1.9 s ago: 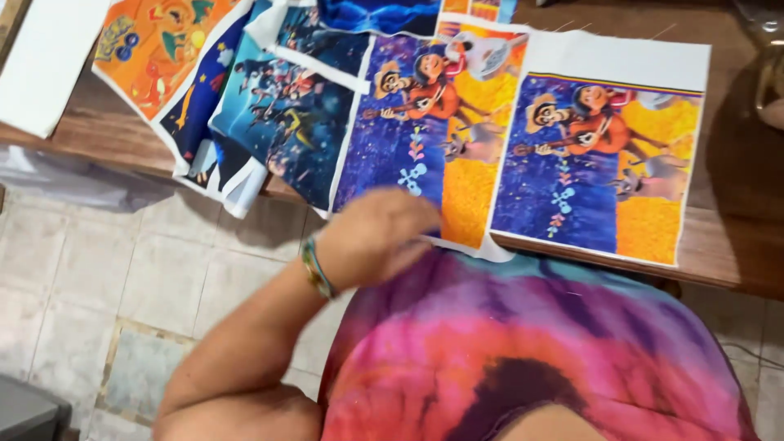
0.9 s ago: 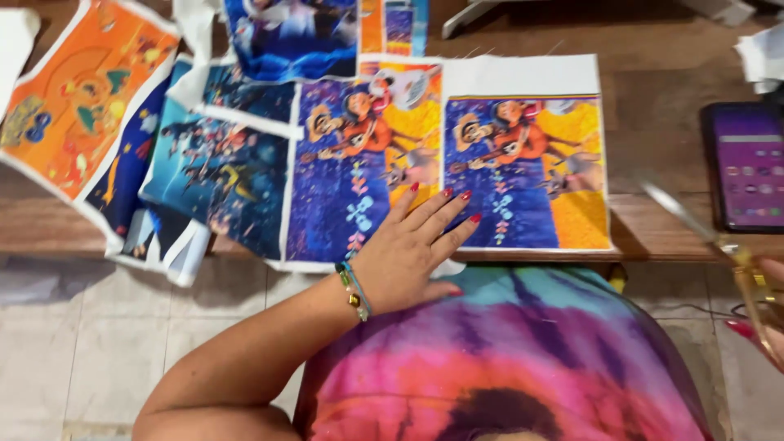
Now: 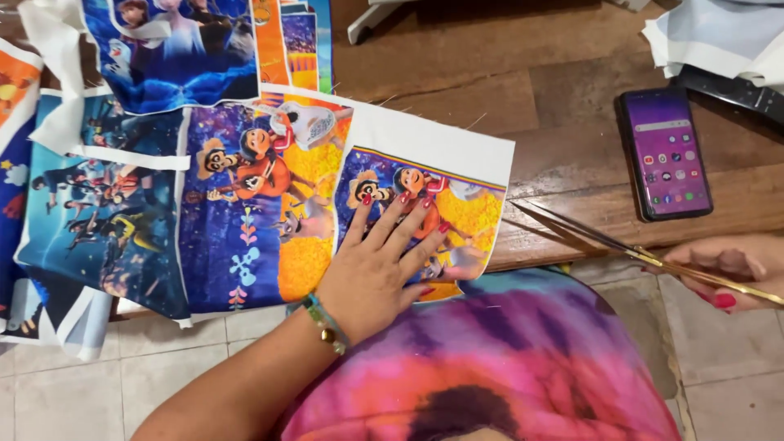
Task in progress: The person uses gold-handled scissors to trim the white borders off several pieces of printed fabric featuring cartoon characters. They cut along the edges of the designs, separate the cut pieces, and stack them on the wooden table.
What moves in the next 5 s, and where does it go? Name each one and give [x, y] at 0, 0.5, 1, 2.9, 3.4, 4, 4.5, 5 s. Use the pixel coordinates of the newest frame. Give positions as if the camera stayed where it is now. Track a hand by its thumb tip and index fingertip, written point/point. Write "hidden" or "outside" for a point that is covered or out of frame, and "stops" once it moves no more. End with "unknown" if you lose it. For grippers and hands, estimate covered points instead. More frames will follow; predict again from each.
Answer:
gold-handled scissors: [642, 256] [625, 272] [592, 236] hidden [572, 235] [572, 231] [558, 233] [559, 234]
blue Frozen fabric piece: [178, 49] [178, 49] [178, 49] [163, 26] [185, 31] [216, 50] [225, 48] [223, 49]
long white fabric scrap: [80, 149] [80, 149] [80, 149] [80, 149] [80, 149] [57, 50] [75, 41] [76, 41]
left hand: [432, 288]/[445, 235] [403, 282]/[441, 252] [403, 288]/[442, 258] [225, 58]/[179, 3] outside outside outside outside
right hand: [719, 305]/[656, 271] [715, 256]/[635, 295] [647, 274]/[607, 249] unknown

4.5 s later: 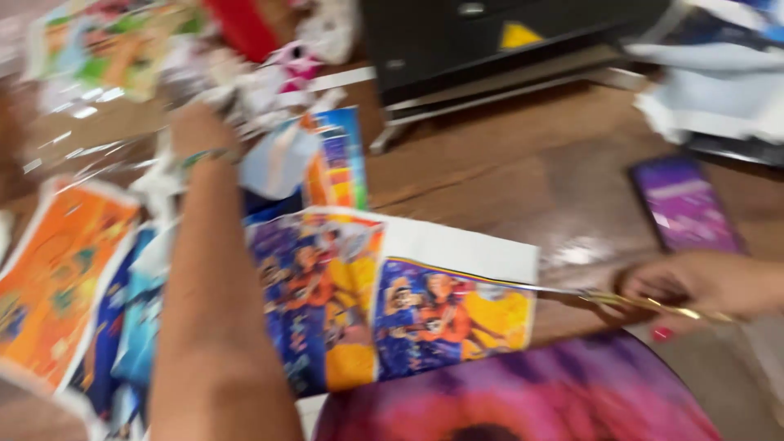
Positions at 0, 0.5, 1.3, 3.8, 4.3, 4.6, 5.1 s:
gold-handled scissors: [595, 296] [595, 301] [674, 222] [523, 181] [586, 220] [638, 251] [731, 332]
blue Frozen fabric piece: [272, 172] [270, 176] [259, 196] stops
long white fabric scrap: [159, 184] [166, 184] [182, 279] stops
left hand: [213, 125]/[212, 124] [259, 123]/[238, 120] [386, 362]/[381, 293] [370, 331]/[354, 276] [458, 375]/[455, 315] [511, 368]/[519, 315] [496, 376]/[520, 337]
right hand: [657, 333]/[635, 320] [652, 347]/[636, 320] [744, 263]/[710, 205] [688, 170]/[671, 167] [628, 295]/[618, 259] [663, 343]/[666, 273] outside/[735, 331]

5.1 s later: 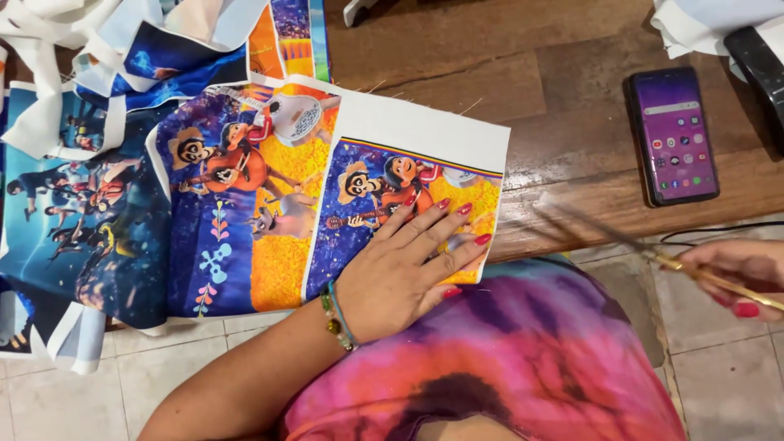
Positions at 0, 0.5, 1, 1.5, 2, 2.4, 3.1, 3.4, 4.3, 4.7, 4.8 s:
gold-handled scissors: [664, 260] [584, 245] [585, 230] [585, 222] [583, 220] [581, 220] [586, 220] [591, 220] [576, 218] stops
multi-panel cartoon fabric sheet: [233, 196] [241, 210] [232, 216] stops
left hand: [451, 289]/[482, 249] [457, 326]/[482, 292] [449, 346]/[448, 274] [445, 344]/[446, 276] stops
right hand: [722, 311]/[671, 258] [639, 287]/[600, 259] [639, 273]/[601, 244] [637, 263]/[601, 237] [640, 259]/[599, 233] [637, 255]/[599, 232] [640, 256]/[607, 232] [648, 255]/[614, 229] [621, 259]/[597, 234] [625, 266]/[598, 240] [623, 266]/[596, 240]

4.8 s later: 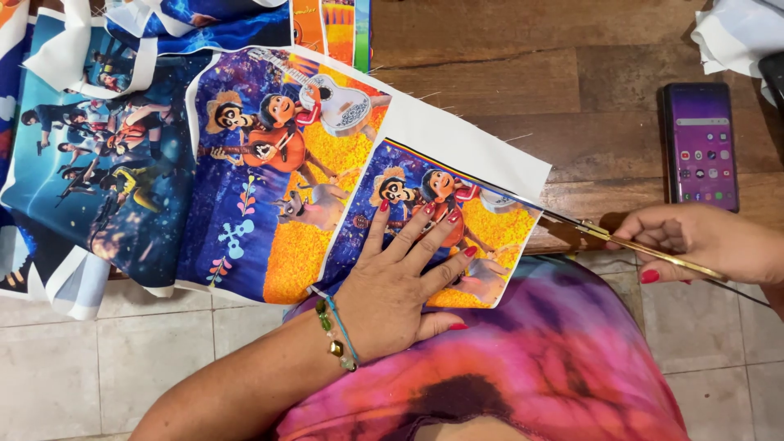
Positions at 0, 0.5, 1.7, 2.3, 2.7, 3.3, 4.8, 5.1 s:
gold-handled scissors: [594, 230] [579, 224] [572, 220] [574, 223] [565, 220] [562, 218] [540, 204] [538, 203]
right hand: [642, 274]/[615, 248] [619, 276]/[601, 249] [612, 268]/[595, 236] [616, 273]/[599, 245] [599, 272]/[587, 240] [597, 271]/[587, 241] [569, 257]/[565, 227] [566, 256]/[561, 228]

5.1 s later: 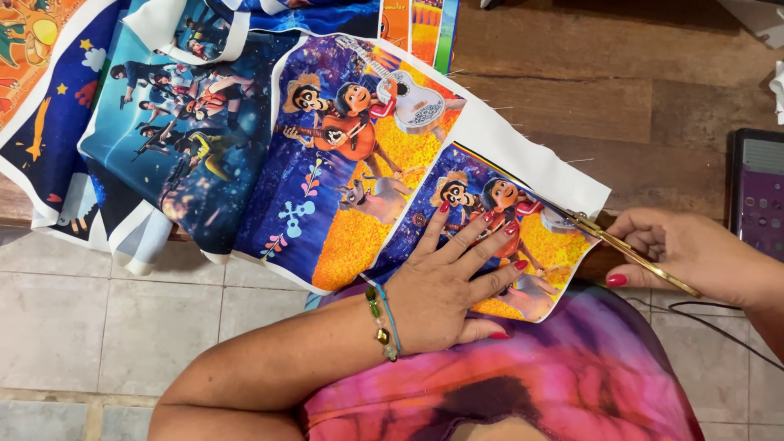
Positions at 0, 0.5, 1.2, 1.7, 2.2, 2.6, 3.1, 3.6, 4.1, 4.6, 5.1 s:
gold-handled scissors: [588, 225] [583, 222] [573, 212] [563, 207] [567, 209] [557, 200] [554, 196] [547, 193] [536, 187] [530, 180] [523, 176]
right hand: [611, 281]/[608, 254] [608, 279]/[605, 252] [598, 271]/[597, 244] [592, 257]/[587, 237] [597, 262]/[592, 239] [583, 249]/[581, 229] [583, 245]/[578, 223] [577, 241]/[572, 222] [562, 235]/[560, 216] [555, 229]/[552, 207] [547, 225]/[547, 202]

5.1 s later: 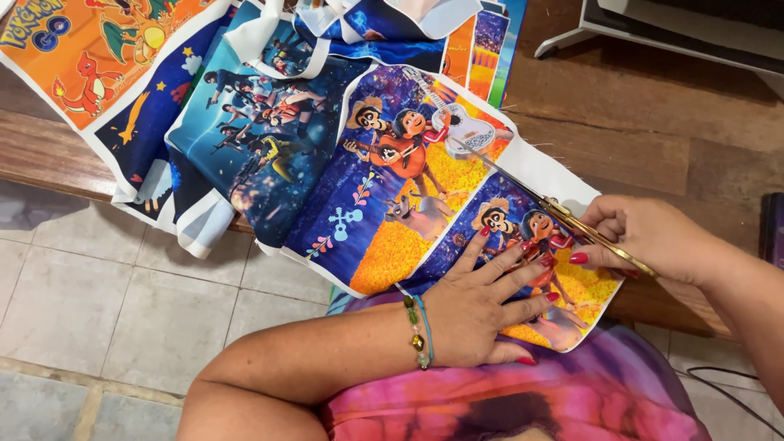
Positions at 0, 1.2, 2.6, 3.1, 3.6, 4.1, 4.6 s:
gold-handled scissors: [557, 211] hidden [715, 351] [662, 357] [642, 335] [629, 322] [632, 323]
multi-panel cartoon fabric sheet: [381, 178] [372, 147] [521, 178] [515, 204] [513, 193] [511, 183] [511, 183]
left hand: [531, 360]/[549, 303] [535, 163]/[545, 111] [552, 310]/[586, 263] [582, 185]/[608, 138] [577, 223]/[588, 141] [577, 225]/[580, 137] [570, 229]/[579, 139]

